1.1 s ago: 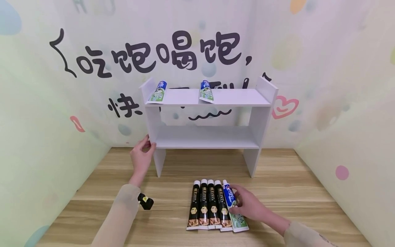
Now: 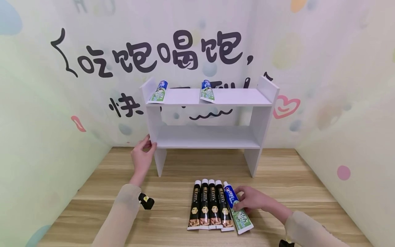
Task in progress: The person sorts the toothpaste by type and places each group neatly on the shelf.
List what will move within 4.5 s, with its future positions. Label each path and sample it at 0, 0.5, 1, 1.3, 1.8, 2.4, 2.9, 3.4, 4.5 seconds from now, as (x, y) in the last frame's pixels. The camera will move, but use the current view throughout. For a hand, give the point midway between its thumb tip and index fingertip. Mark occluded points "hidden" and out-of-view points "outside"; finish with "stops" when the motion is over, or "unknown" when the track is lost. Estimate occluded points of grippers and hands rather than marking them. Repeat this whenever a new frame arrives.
blue and green toothpaste tube: (237, 209) (241, 205) (245, 194) (247, 185) (249, 173) (254, 153) (260, 126) (255, 92) (244, 79)
right hand: (233, 202) (236, 198) (240, 185) (242, 177) (245, 165) (252, 144) (256, 118) (254, 87) (243, 73)

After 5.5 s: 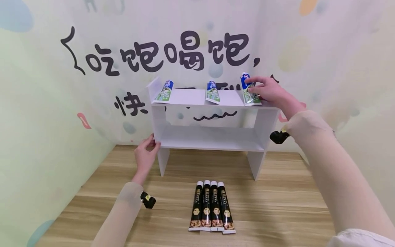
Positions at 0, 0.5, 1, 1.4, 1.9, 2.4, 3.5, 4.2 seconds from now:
right hand: (245, 86) (246, 90) (246, 93) (245, 98) (242, 99) (243, 101) (252, 98) (257, 104)

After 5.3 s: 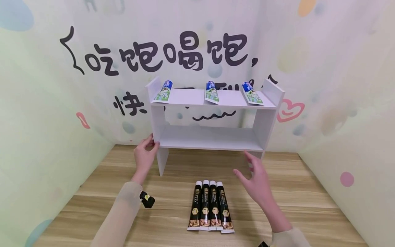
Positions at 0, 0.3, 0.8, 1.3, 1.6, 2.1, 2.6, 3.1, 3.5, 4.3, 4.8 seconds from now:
black toothpaste tube: (223, 207) (223, 207) (223, 207) (223, 207) (223, 207) (223, 207) (223, 207) (224, 207) (225, 207) (226, 194) (225, 181)
right hand: (238, 161) (234, 171) (229, 183) (224, 191) (222, 194) (221, 200) (221, 201) (222, 202) (224, 202) (225, 189) (225, 177)

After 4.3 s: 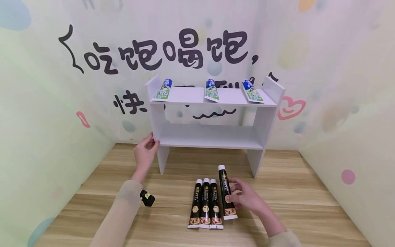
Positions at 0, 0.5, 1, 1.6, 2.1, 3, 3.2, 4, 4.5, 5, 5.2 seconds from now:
black toothpaste tube: (226, 192) (225, 180) (218, 165) (206, 146) (197, 134) (182, 127) (180, 127) (177, 129) (175, 132) stops
right hand: (226, 187) (225, 176) (217, 162) (206, 143) (198, 131) (183, 125) (181, 124) (175, 129) (175, 132) stops

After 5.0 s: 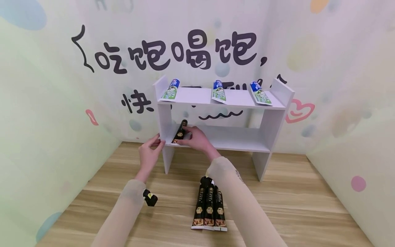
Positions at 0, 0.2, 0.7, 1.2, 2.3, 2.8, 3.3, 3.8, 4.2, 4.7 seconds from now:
right hand: (179, 135) (179, 135) (179, 135) (181, 133) (202, 159) (210, 169) (215, 177) (218, 184) (219, 188) (219, 191)

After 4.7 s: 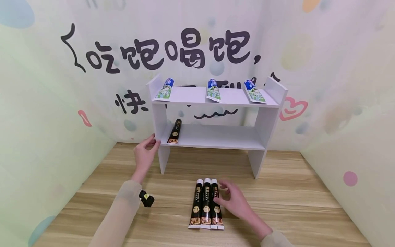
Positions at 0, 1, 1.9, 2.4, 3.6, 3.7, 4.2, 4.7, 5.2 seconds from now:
black toothpaste tube: (216, 204) (216, 204) (223, 204) (225, 205) (220, 179) (219, 177) (217, 166) (213, 155) (207, 145)
right hand: (215, 190) (213, 195) (217, 200) (219, 199) (217, 172) (216, 169) (215, 158) (211, 148) (205, 137)

